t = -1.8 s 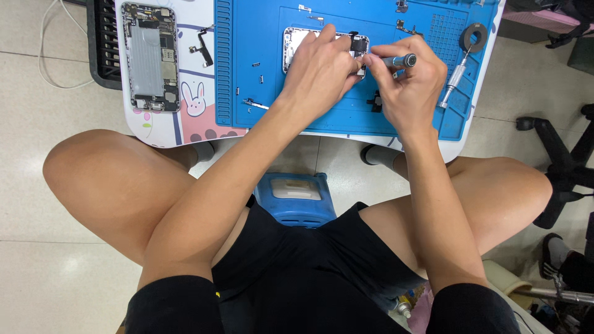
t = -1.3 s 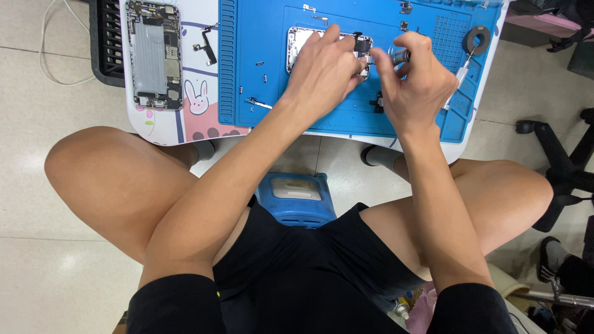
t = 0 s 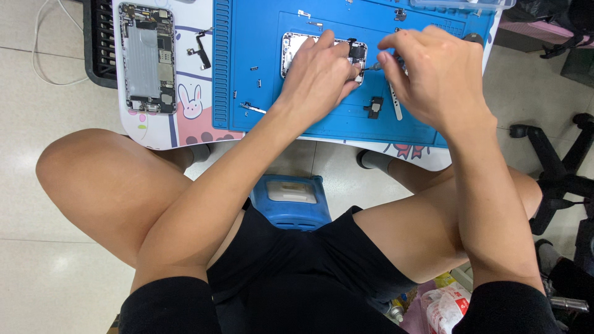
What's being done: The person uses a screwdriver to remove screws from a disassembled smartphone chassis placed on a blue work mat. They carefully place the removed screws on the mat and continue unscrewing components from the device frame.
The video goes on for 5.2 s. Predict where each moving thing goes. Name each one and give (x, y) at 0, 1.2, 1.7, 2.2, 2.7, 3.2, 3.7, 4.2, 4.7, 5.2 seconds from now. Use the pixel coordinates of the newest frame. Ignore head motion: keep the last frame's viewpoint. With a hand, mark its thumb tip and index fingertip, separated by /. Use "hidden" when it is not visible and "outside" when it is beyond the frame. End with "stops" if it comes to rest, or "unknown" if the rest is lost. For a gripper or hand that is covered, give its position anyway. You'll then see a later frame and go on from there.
blue precision screwdriver: (388, 63) (381, 61) (378, 66) (377, 66) (376, 66) (375, 68) hidden hidden hidden (476, 54)
left hand: (358, 83)/(350, 74) (357, 84)/(353, 74) (344, 83)/(338, 69) (340, 106)/(342, 74) (354, 103)/(349, 68) (355, 102)/(350, 67) (355, 104)/(351, 66) (355, 104)/(354, 64) (355, 104)/(355, 67) (359, 102)/(359, 67)
right hand: (382, 52)/(386, 47) (377, 51)/(380, 34) (385, 56)/(378, 41) (378, 58)/(373, 43) (375, 54)/(380, 43) (376, 53)/(388, 57) (375, 50)/(381, 42) (376, 48)/(381, 36) (379, 49)/(388, 46) (489, 40)/(484, 29)

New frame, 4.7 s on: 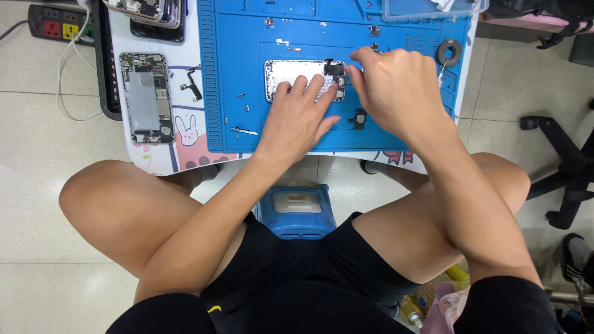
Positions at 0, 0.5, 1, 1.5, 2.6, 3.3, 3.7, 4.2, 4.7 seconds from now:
blue precision screwdriver: hidden (437, 66) (512, 81) (464, 89) (458, 86) (486, 84) (476, 86) (531, 70) (507, 75)
left hand: (337, 118)/(332, 84) (341, 115)/(338, 84) (347, 112)/(339, 82) (351, 110)/(337, 77) (350, 115)/(343, 85) (342, 109)/(341, 78) (344, 112)/(337, 82) (320, 103)/(316, 101) (274, 105)/(273, 103)
right hand: (350, 67)/(360, 62) (444, 52)/(439, 42) (512, 84)/(527, 61) (463, 92)/(469, 72) (454, 96)/(461, 76) (482, 88)/(484, 73) (472, 90)/(471, 75) (520, 61)/(519, 59) (498, 65)/(502, 62)

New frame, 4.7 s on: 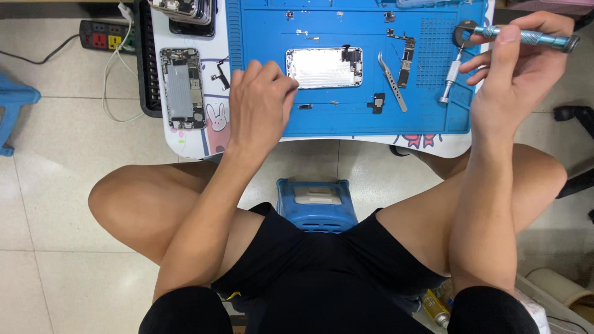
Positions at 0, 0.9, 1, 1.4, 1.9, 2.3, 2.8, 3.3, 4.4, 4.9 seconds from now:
blue precision screwdriver: (520, 36) (513, 43) (515, 45) (515, 45) (479, 65) (473, 63) (468, 76) stops
small metal bracket: (304, 107) hidden hidden hidden hidden (335, 85) (356, 77) (355, 62) (350, 75) (349, 73)
left hand: (295, 89)/(294, 87) (292, 99)/(297, 104) (293, 103)/(297, 107) (296, 99)/(297, 107) (313, 103)/(311, 105) (335, 89)/(340, 83) (357, 83)/(352, 69) (346, 79)/(349, 63) (343, 105)/(340, 78) (346, 104)/(345, 85)
right hand: (511, 29)/(516, 27) (508, 37)/(502, 30) (510, 40)/(506, 30) (512, 39)/(507, 29) (475, 75)/(489, 57) (475, 71)/(480, 60) (363, 77)/(357, 73) (365, 56)/(360, 54) (352, 67)/(353, 70) (352, 67)/(354, 69)

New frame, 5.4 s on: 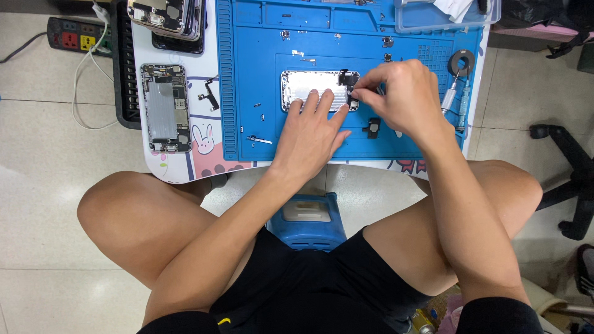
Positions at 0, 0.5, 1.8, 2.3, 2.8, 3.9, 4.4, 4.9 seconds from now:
blue precision screwdriver: (463, 107) (463, 107) (467, 103) (482, 99) (486, 89) (397, 95) stops
left hand: (349, 130)/(345, 109) (348, 131)/(345, 109) (353, 130)/(347, 98) (353, 126)/(348, 99) (357, 136)/(345, 99) (312, 106)/(312, 108) (284, 124)/(277, 129) (282, 127)/(284, 129)
right hand: (361, 88)/(359, 87) (358, 86)/(357, 85) (469, 103)/(474, 94) (485, 116)/(483, 111) (487, 92)/(467, 96) (382, 95)/(380, 94) (382, 88)/(378, 89) (379, 89)/(372, 92)

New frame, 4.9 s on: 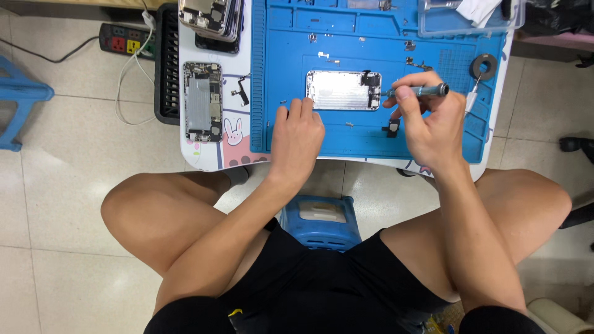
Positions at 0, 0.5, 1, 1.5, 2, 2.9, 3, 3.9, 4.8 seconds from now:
blue precision screwdriver: (418, 91) (403, 99) (447, 97) (432, 100) (428, 99) (443, 81) (440, 78) (400, 80) (395, 80)
left hand: (305, 123)/(307, 125) (339, 124)/(335, 126) (356, 90)/(370, 92) (365, 88)/(377, 91) (365, 91)/(378, 93) (373, 109)/(372, 104) (376, 123)/(371, 103) (378, 132)/(370, 101) (377, 134)/(370, 101)
right hand: (399, 85)/(392, 89) (396, 97)/(383, 91) (420, 89)/(421, 88) (406, 93)/(412, 91) (405, 94)/(412, 90) (422, 74)/(422, 75) (414, 73)/(417, 77) (382, 79)/(385, 83) (378, 79)/(380, 82)

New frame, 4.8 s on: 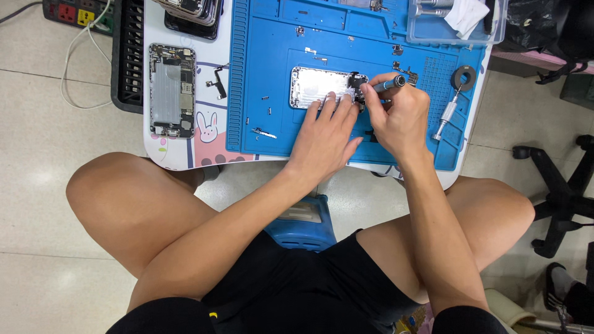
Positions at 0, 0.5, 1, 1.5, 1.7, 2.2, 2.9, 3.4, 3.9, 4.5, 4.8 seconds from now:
blue precision screwdriver: (384, 85) (383, 85) (383, 87) (380, 90) (378, 91) (389, 92) (387, 93) (376, 91) (364, 86) (367, 80) (363, 79)
left hand: (361, 139)/(356, 105) (360, 141)/(356, 105) (362, 140)/(353, 105) (362, 140)/(357, 103) (361, 140)/(356, 103) (362, 141)/(357, 103) (362, 139)/(356, 103) (361, 130)/(355, 105) (356, 126)/(356, 104) stops
right hand: (367, 83)/(369, 86) (368, 84)/(371, 87) (363, 88)/(366, 81) (386, 79)/(382, 75) (380, 74)/(379, 74) (387, 88)/(389, 81) (375, 91)/(378, 80) (381, 88)/(378, 89) (371, 81)/(376, 77) (371, 76)/(376, 77) (374, 77)/(374, 72)

